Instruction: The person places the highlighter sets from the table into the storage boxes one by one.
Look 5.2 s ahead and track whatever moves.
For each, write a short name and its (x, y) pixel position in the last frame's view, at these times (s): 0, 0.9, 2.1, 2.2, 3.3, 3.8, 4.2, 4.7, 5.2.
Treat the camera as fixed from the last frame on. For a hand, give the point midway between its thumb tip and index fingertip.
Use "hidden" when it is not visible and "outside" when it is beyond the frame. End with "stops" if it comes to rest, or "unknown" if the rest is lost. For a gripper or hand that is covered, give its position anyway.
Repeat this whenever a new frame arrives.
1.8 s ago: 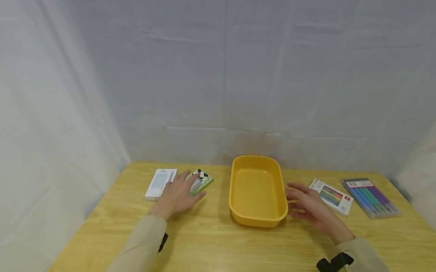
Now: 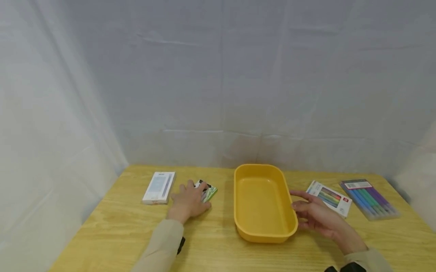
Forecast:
green panda highlighter box: (202, 193) (198, 195) (211, 189) (212, 188) (251, 192) (258, 197) (258, 203) (257, 207) (257, 209)
left hand: (205, 193) (199, 194) (213, 188) (215, 188) (251, 194) (258, 200) (258, 206) (257, 210) (257, 213)

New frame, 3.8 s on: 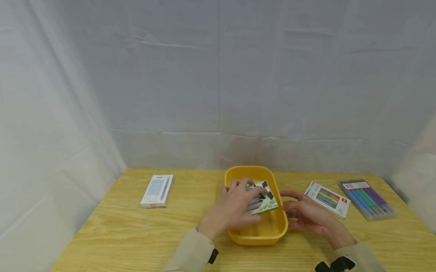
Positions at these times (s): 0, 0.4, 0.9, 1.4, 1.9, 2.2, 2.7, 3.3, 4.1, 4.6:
green panda highlighter box: (257, 199) (257, 205) (257, 209) (256, 211) (256, 214) stops
left hand: (257, 202) (257, 208) (256, 212) (256, 215) (257, 218) (258, 219) (257, 221) (258, 209) (238, 189) (226, 187)

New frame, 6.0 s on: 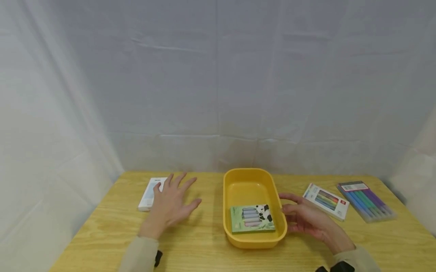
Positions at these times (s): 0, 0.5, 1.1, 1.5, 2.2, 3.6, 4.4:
left hand: (194, 187) (184, 186) (175, 185) (171, 186) (169, 188) (166, 186) (164, 185)

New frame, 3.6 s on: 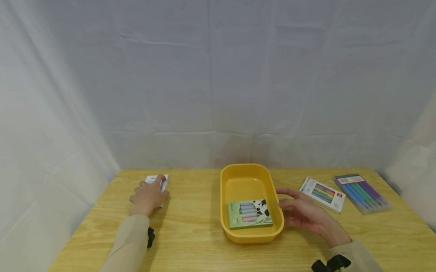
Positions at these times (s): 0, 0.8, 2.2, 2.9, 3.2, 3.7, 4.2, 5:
white box with pale blue panel: (153, 190) (155, 190) (170, 182) (185, 176) (193, 174) (203, 173) (212, 174) (224, 175)
left hand: (163, 184) (161, 183) (175, 178) (190, 176) (197, 176) (206, 177) (214, 178) (226, 180)

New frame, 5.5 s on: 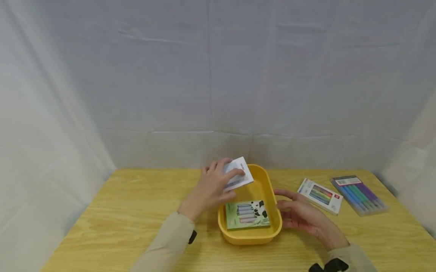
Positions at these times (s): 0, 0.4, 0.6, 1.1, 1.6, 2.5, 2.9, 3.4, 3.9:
white box with pale blue panel: (231, 175) (234, 175) (237, 175) (241, 178) (243, 183) (242, 188) stops
left hand: (233, 181) (237, 181) (240, 181) (243, 184) (246, 188) (245, 192) (245, 192) (244, 193) (240, 190)

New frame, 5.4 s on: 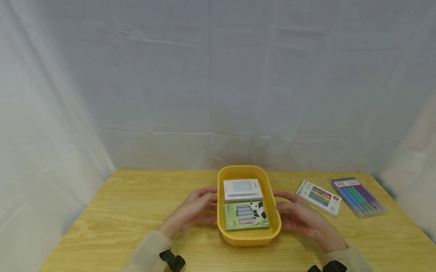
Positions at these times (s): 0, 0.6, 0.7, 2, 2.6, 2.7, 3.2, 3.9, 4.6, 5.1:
right hand: (266, 196) (266, 196) (266, 196) (276, 197) (292, 195) (294, 195) (298, 195) (300, 193) (298, 193) (298, 196)

